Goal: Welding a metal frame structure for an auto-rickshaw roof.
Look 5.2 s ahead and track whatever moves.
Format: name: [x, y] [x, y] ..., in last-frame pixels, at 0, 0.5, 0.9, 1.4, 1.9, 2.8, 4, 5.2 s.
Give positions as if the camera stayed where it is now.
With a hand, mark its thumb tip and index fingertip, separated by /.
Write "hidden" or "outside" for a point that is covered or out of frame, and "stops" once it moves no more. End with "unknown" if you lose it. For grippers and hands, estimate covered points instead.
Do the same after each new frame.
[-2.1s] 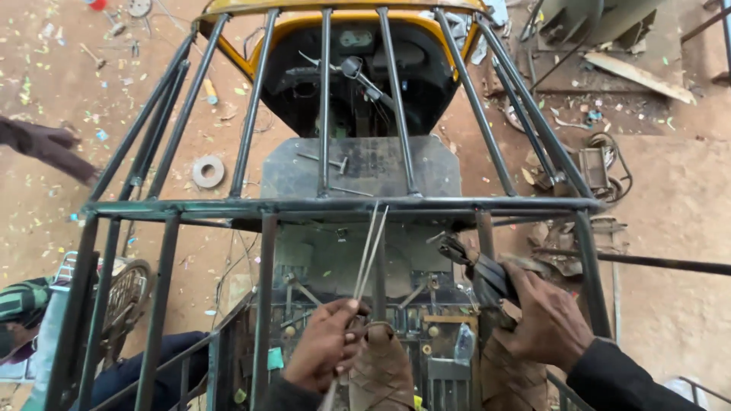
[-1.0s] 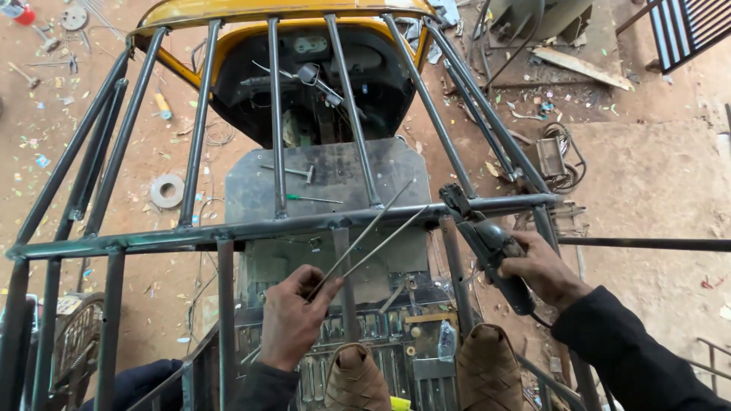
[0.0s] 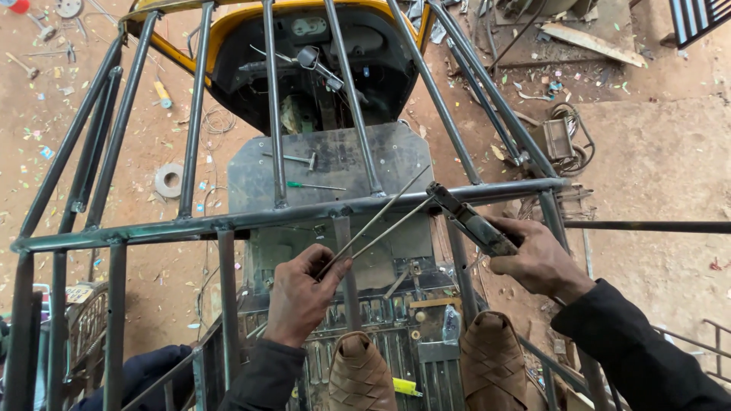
black electrode holder: [480, 231] [479, 235] [503, 244] [680, 190] [615, 380] [667, 380] [606, 408] [615, 403]
thin welding rod: [355, 258] [355, 258] [375, 253] [579, 86] [499, 260] [542, 249] [494, 283] [506, 276]
thin welding rod: [355, 239] [357, 240] [299, 223] [361, 214] [397, 228] [402, 223] stops
left hand: [348, 261]/[335, 270] [349, 262]/[337, 270] [305, 231]/[299, 237] [333, 261]/[337, 259] [370, 261]/[370, 258] [375, 259]/[374, 257] [376, 266]/[375, 262] [378, 265]/[377, 263]
right hand: [495, 268]/[486, 237] [494, 268]/[481, 234] [509, 276]/[487, 237] [648, 207]/[670, 194] outside/[709, 343] outside/[649, 340] outside/[629, 371] outside/[607, 378]

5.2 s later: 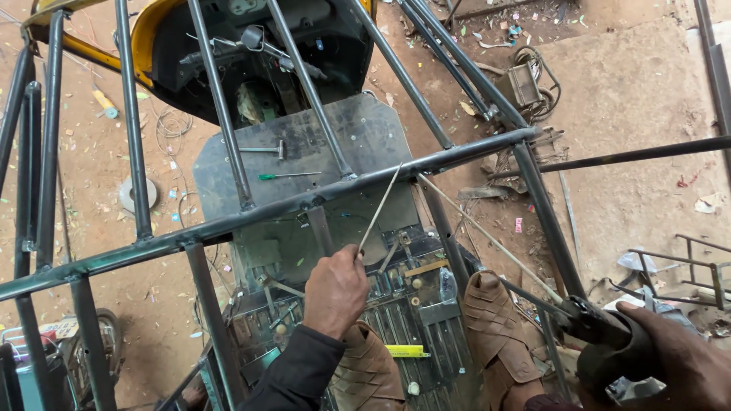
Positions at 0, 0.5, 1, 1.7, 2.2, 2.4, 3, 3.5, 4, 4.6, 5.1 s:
black electrode holder: [608, 340] [609, 334] [609, 333] [616, 337] [614, 337] [616, 334] [615, 330] [613, 332] [610, 335] [622, 335] [664, 245]
thin welding rod: [490, 237] [493, 232] [496, 233] [497, 235] [499, 237] [501, 238] [497, 234] [495, 235] [494, 238] [500, 228] [536, 136]
thin welding rod: [379, 209] [381, 207] [373, 228] [380, 210] [377, 221] [380, 214] stops
left hand: [359, 254]/[359, 251] [361, 254]/[361, 253] [361, 257]/[359, 256] [361, 255]/[360, 253] [355, 265]/[354, 267] [363, 256]/[361, 253] stops
right hand: [600, 386]/[598, 318] [635, 319]/[630, 330] [615, 337]/[634, 292] [585, 383]/[627, 296] [599, 354]/[633, 303] [591, 355]/[635, 305] [638, 368]/[660, 305] [558, 368]/[625, 296] [564, 383]/[614, 297] [549, 402]/[614, 310] [610, 290]/[648, 241]

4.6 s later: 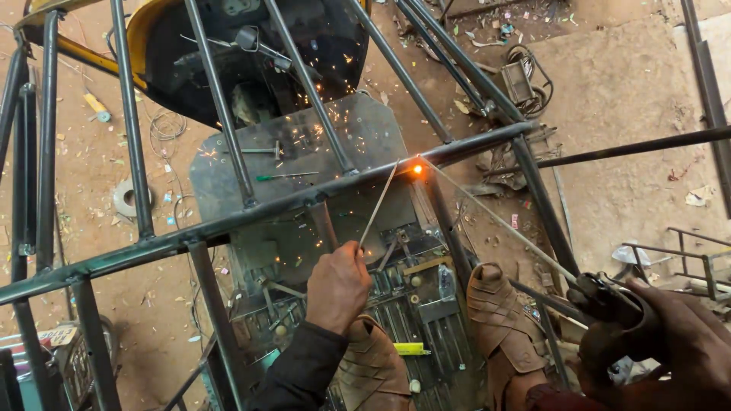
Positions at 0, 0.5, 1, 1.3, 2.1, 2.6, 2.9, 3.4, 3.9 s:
black electrode holder: [619, 317] [657, 230] [625, 171] [605, 205] [605, 213] [707, 261] [688, 240] [695, 248] [700, 253]
thin welding rod: [498, 218] [531, 127] [524, 51] [519, 103] [484, 122] [553, 172] [549, 165] [550, 164] [555, 176]
thin welding rod: [378, 204] [378, 205] [373, 201] [363, 201] [382, 213] [398, 215] [406, 213] [396, 209] [391, 206]
left hand: [360, 250]/[358, 249] [359, 251]/[360, 253] [354, 248]/[357, 248] [342, 248]/[346, 246] [364, 261]/[365, 260] [382, 261]/[379, 259] [388, 257]/[383, 256] [378, 256]/[376, 253] [367, 246]/[364, 245]
right hand: [551, 386]/[611, 294] [606, 275]/[641, 227] [556, 208]/[610, 159] [529, 269]/[590, 190] [535, 266]/[605, 181] [640, 326]/[717, 227] [632, 314]/[675, 207] [626, 310]/[708, 202] [646, 322]/[722, 210]

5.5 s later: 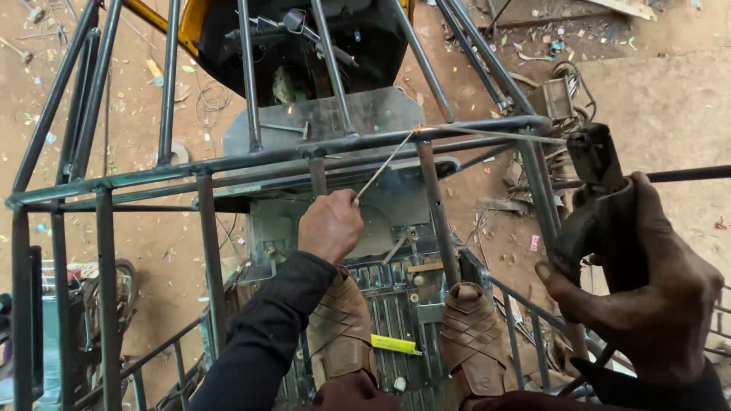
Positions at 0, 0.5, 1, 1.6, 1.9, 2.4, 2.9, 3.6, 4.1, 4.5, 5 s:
black electrode holder: [603, 217] [625, 215] [613, 229] [607, 223] [608, 222] [609, 220] [615, 219] [609, 220] [614, 219] [610, 221] [619, 221]
thin welding rod: [500, 135] [517, 134] [501, 148] [499, 147] [501, 146] [500, 145] [505, 143] [501, 146] [506, 144] [502, 147] [511, 143]
right hand: [553, 262]/[643, 173] [561, 273]/[605, 205] [558, 284]/[625, 194] [551, 286]/[600, 199] [556, 289]/[592, 239] [560, 280]/[604, 192] [558, 277]/[605, 196] [553, 273]/[624, 187] [560, 272]/[609, 192] [551, 273]/[635, 182] [565, 271]/[629, 180]

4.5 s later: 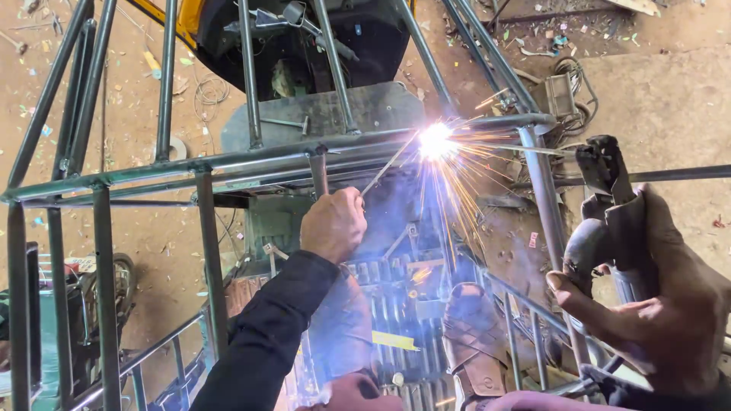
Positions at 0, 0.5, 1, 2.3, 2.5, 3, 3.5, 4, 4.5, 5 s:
black electrode holder: [613, 223] [623, 223] [617, 224] [629, 216] [620, 221] [616, 215] [618, 218] [629, 215] [617, 217] [617, 216]
thin welding rod: [505, 146] [514, 142] [509, 146] [521, 135] [513, 143] [512, 141] [513, 142] [527, 133] [512, 141] [513, 142]
right hand: [552, 274]/[640, 183] [566, 273]/[634, 181] [559, 274]/[613, 193] [567, 268]/[617, 194] [564, 268]/[626, 184] [562, 262]/[614, 186] [564, 264]/[623, 187] [567, 269]/[618, 198] [569, 264]/[637, 179] [562, 260]/[612, 191]

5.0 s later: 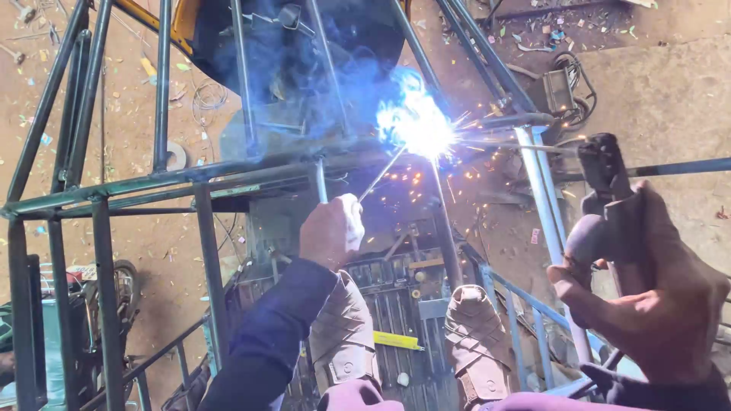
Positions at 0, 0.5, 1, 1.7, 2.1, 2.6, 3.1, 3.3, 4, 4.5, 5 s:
black electrode holder: [613, 218] [689, 195] [662, 164] [617, 179] [620, 178] [624, 183] [618, 190] [630, 190] [626, 190] [626, 183] [621, 181]
thin welding rod: [507, 145] [586, 97] [557, 86] [519, 105] [525, 99] [531, 103] [523, 114] [532, 110] [528, 108] stops
thin welding rod: [385, 169] [386, 166] [399, 141] [408, 144] [416, 129] [415, 129] [414, 130] [404, 137] [411, 132] stops
left hand: [358, 207]/[358, 212] [356, 201]/[354, 202] [363, 170]/[358, 174] [376, 172]/[372, 175] [381, 156]/[378, 163] [379, 153]/[377, 156] [378, 161]/[375, 166] [388, 154]/[382, 162] [375, 155]/[375, 159] [378, 153]/[376, 152] [379, 158]/[378, 164]
right hand: [559, 263]/[608, 193] [606, 242]/[668, 189] [593, 214]/[657, 142] [562, 236]/[662, 154] [561, 225]/[670, 151] [564, 236]/[662, 156] [561, 250]/[646, 171] [559, 237]/[609, 196] [566, 243]/[677, 162] [567, 237]/[677, 160] [566, 235]/[665, 158]

